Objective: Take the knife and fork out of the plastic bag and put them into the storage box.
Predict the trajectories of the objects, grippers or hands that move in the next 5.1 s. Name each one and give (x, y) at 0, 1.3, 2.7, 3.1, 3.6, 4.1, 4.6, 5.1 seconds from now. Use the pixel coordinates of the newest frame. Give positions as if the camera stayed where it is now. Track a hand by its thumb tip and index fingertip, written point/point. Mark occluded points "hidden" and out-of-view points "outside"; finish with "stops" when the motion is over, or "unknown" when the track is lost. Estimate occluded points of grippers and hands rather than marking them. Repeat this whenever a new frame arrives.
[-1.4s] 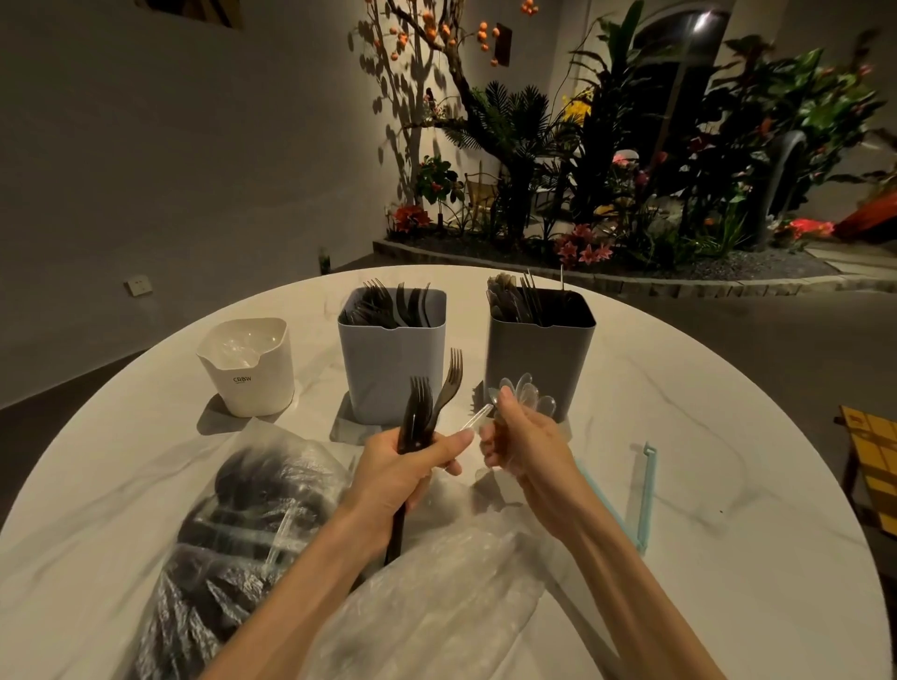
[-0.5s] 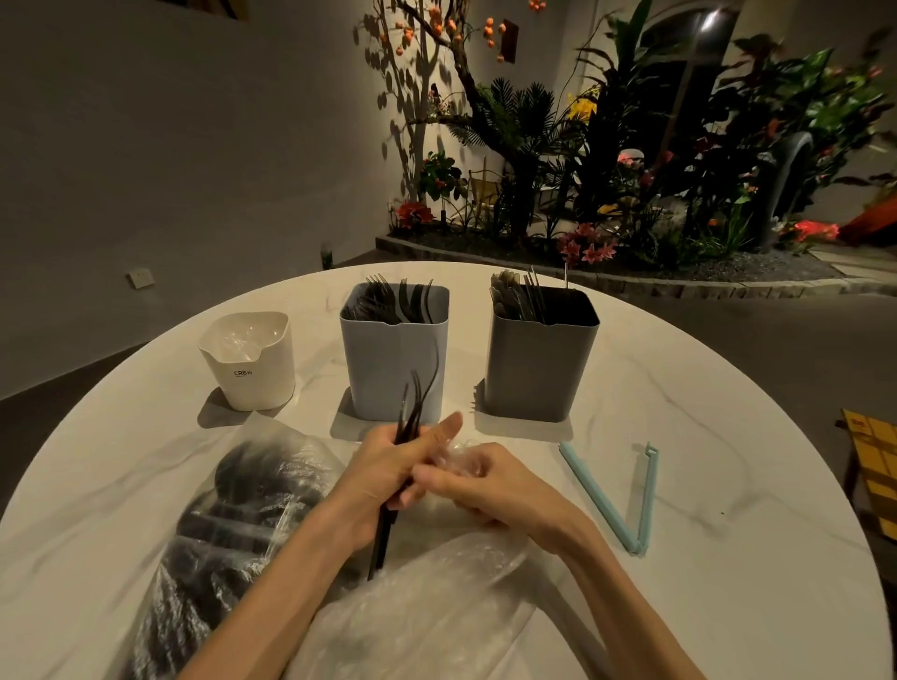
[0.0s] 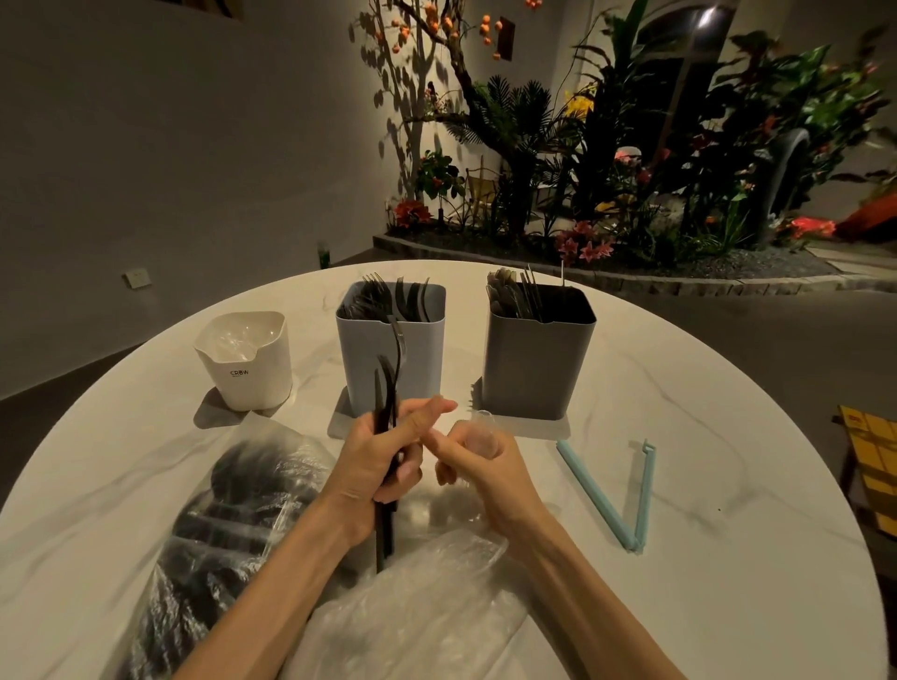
bunch of clear plastic spoons: (481, 433) (241, 298) (234, 337) (244, 337) stops
small bunch of black forks: (387, 446) (225, 378) (163, 384) (159, 387) (160, 384) (183, 381) (179, 386) (175, 388)
dark plastic knife: (380, 470) (223, 421) (156, 420) (153, 423) (159, 414) (179, 407) (172, 414) (167, 416)
left hand: (441, 408)/(454, 411) (244, 333)/(264, 350) (188, 346)/(199, 355) (183, 345)/(191, 353) (179, 341)/(173, 327) (199, 335)/(199, 330) (196, 336)/(201, 341) (197, 335)/(204, 348)
right hand: (422, 432)/(440, 468) (190, 275)/(197, 299) (211, 317)/(237, 320) (224, 287)/(227, 290) (220, 334)/(231, 314) (211, 342)/(243, 334) (231, 323)/(230, 322) (224, 356)/(215, 298)

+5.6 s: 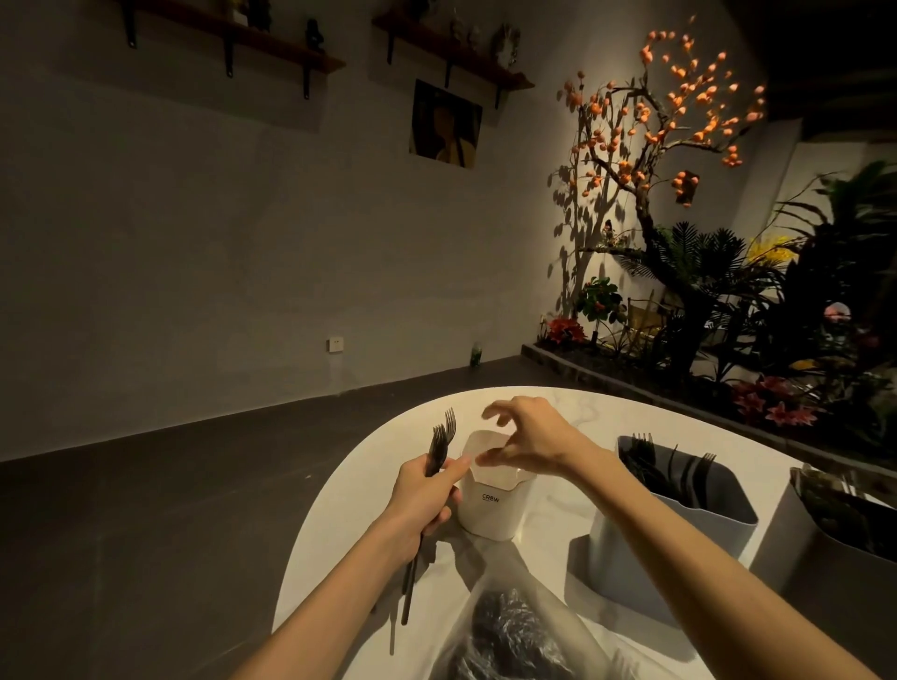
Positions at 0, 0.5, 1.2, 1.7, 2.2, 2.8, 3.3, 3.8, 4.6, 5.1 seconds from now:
small bunch of black forks: (428, 498) (429, 480) (794, 602) outside outside (806, 406) (775, 499) hidden hidden hidden
dark plastic knife: (419, 527) (423, 511) outside outside outside (714, 580) (698, 595) outside hidden hidden
translucent plastic cutlery bag: (516, 637) (516, 637) (516, 637) (516, 637) (516, 637) (516, 637) (516, 637) (516, 637) (500, 671) (466, 636)
left hand: (467, 453)/(462, 468) (455, 437)/(460, 448) (839, 538)/(865, 559) outside (802, 616)/outside (773, 498)/(772, 561) (759, 539)/(752, 573) (870, 597)/(842, 552) (720, 676)/outside outside/(512, 563)
right hand: (474, 457)/(481, 418) (515, 414)/(518, 420) (846, 466)/(817, 489) outside outside (777, 346)/(803, 401) (735, 408)/(727, 399) outside outside outside

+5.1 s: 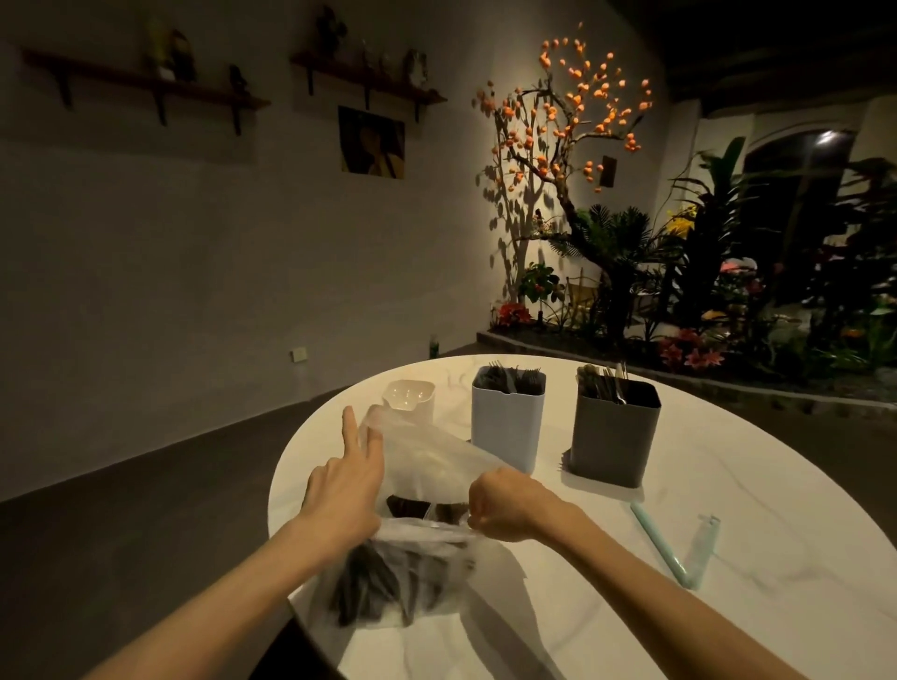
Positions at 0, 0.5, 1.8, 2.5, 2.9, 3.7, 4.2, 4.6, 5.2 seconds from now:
translucent plastic cutlery bag: (413, 533) (417, 539) (425, 538) (448, 560) (450, 558) (452, 535) (467, 566) (461, 556) (461, 556)
large bunch of black forks: hidden (398, 521) (424, 503) (459, 504) (470, 497) (603, 494) (569, 448) (509, 451) (501, 473)
left hand: (360, 500)/(375, 411) (378, 517)/(381, 432) (405, 530)/(406, 416) (461, 560)/(438, 436) (452, 565)/(435, 438) (455, 393)/(467, 410) (548, 534)/(552, 540) (548, 453)/(533, 450) (509, 446)/(511, 436)
right hand: (470, 516)/(474, 515) (379, 532)/(415, 497) (421, 512)/(428, 501) (448, 499)/(450, 508) (460, 501)/(462, 513) (642, 507)/(628, 515) (581, 458)/(573, 462) (518, 481)/(509, 453) (518, 491)/(504, 487)

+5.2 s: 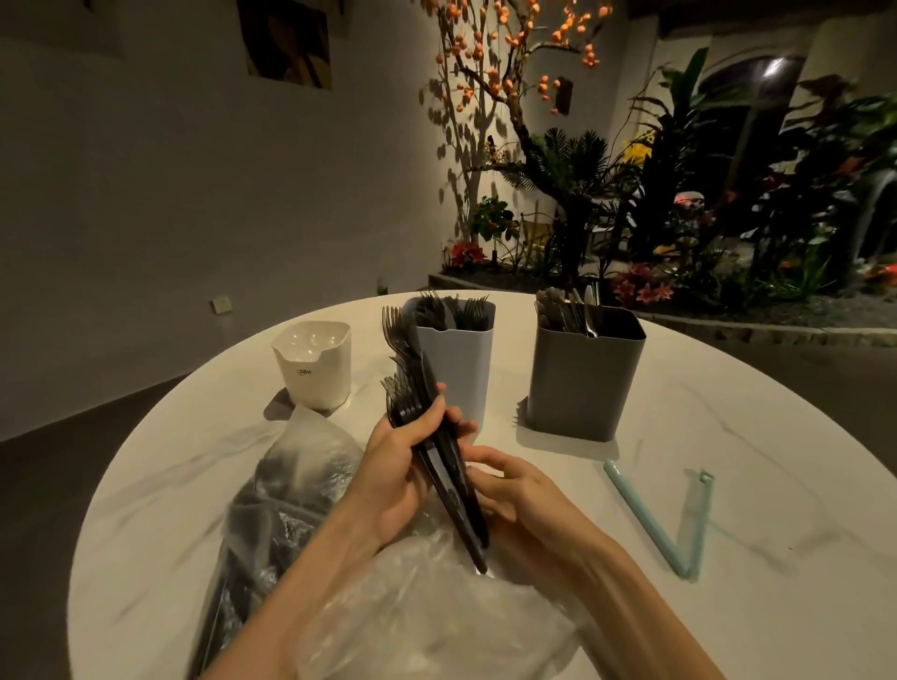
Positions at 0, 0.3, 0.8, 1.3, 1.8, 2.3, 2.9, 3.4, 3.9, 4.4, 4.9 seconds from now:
large bunch of black forks: (435, 442) (439, 447) (459, 453) (458, 450) (489, 460) (484, 463) (446, 448) (431, 432) (443, 430) (475, 434) (475, 443)
dark plastic knife: hidden (462, 476) (487, 477) (572, 459) (575, 457) (558, 463) (568, 432) (605, 231) hidden hidden hidden
dark plastic knife: hidden hidden hidden hidden hidden hidden (456, 492) (441, 477) (447, 482) (465, 496) hidden
left hand: (444, 403)/(449, 388) (462, 417)/(469, 412) (488, 433)/(493, 418) (493, 436)/(499, 432) (525, 452)/(532, 450) (523, 456)/(530, 467) (480, 428)/(485, 419) (462, 414)/(472, 412) (472, 418)/(480, 402) (494, 429)/(501, 405) (464, 392)/(484, 419)
right hand: (457, 467)/(438, 461) (503, 429)/(496, 426) (509, 405)/(485, 407) (579, 387)/(551, 399) (530, 395)/(530, 400) (514, 405)/(502, 418) (576, 384)/(539, 392) (604, 187)/(598, 197) (448, 362)/(455, 367) (505, 372)/(473, 393) (473, 387)/(473, 404)

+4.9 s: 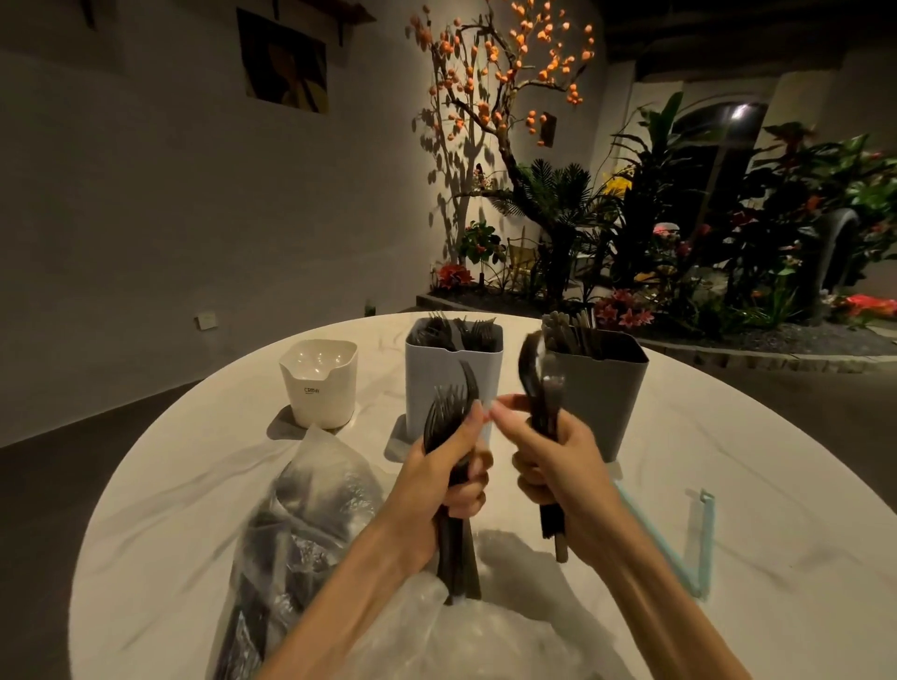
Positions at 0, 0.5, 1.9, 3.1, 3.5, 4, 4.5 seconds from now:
large bunch of black forks: (498, 463) (506, 464) (504, 467) (567, 446) (514, 477) (506, 473) (537, 458)
dark plastic knife: hidden hidden (480, 488) (548, 459) (510, 491) (494, 501) (513, 472)
left hand: (487, 412)/(505, 439) (492, 427)/(507, 429) (459, 409)/(502, 421) (480, 404)/(502, 402) (490, 418)/(505, 412) (543, 476)/(520, 430) (503, 437)/(505, 404)
right hand: (496, 408)/(493, 424) (496, 418)/(498, 435) (489, 426)/(479, 442) (506, 404)/(529, 428) (462, 453)/(465, 451) (476, 445)/(470, 466) (504, 423)/(492, 428)

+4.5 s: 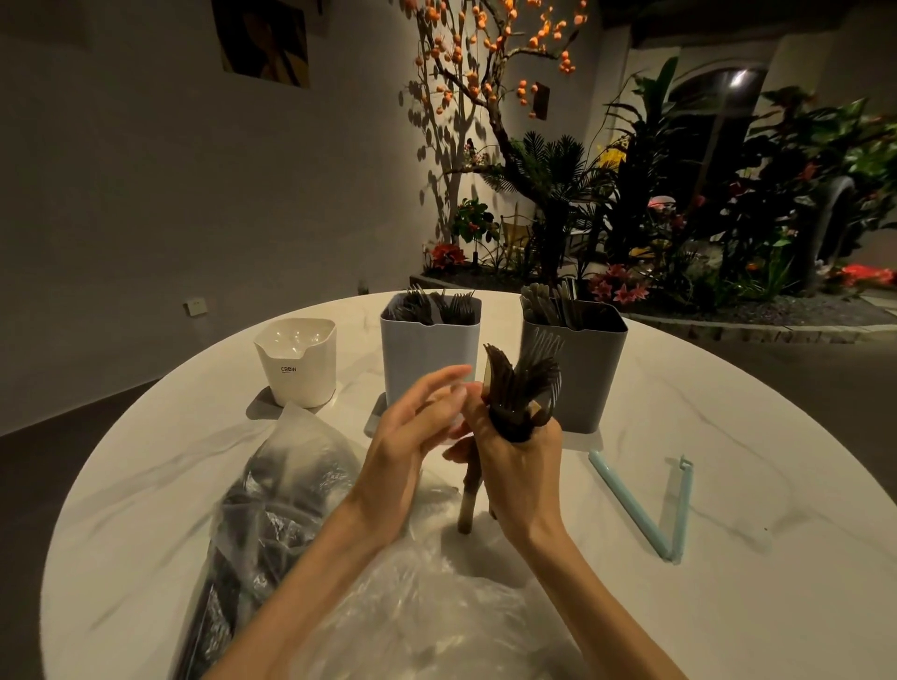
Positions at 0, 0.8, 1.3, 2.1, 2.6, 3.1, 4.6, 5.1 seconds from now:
large bunch of black forks: (505, 428) (515, 430) (491, 439) (538, 423) (485, 205) (457, 270) hidden (460, 295)
dark plastic knife: (481, 442) (509, 416) (486, 443) (412, 407) (369, 352) (356, 365) (601, 234) hidden
left hand: (469, 407)/(475, 376) (495, 484)/(483, 395) (555, 436)/(529, 359) (379, 300)/(405, 315) (403, 256)/(410, 281) (390, 276)/(398, 300) (474, 282)/(492, 281) (508, 445)/(512, 428)
right hand: (471, 393)/(460, 399) (465, 398)/(481, 412) unknown

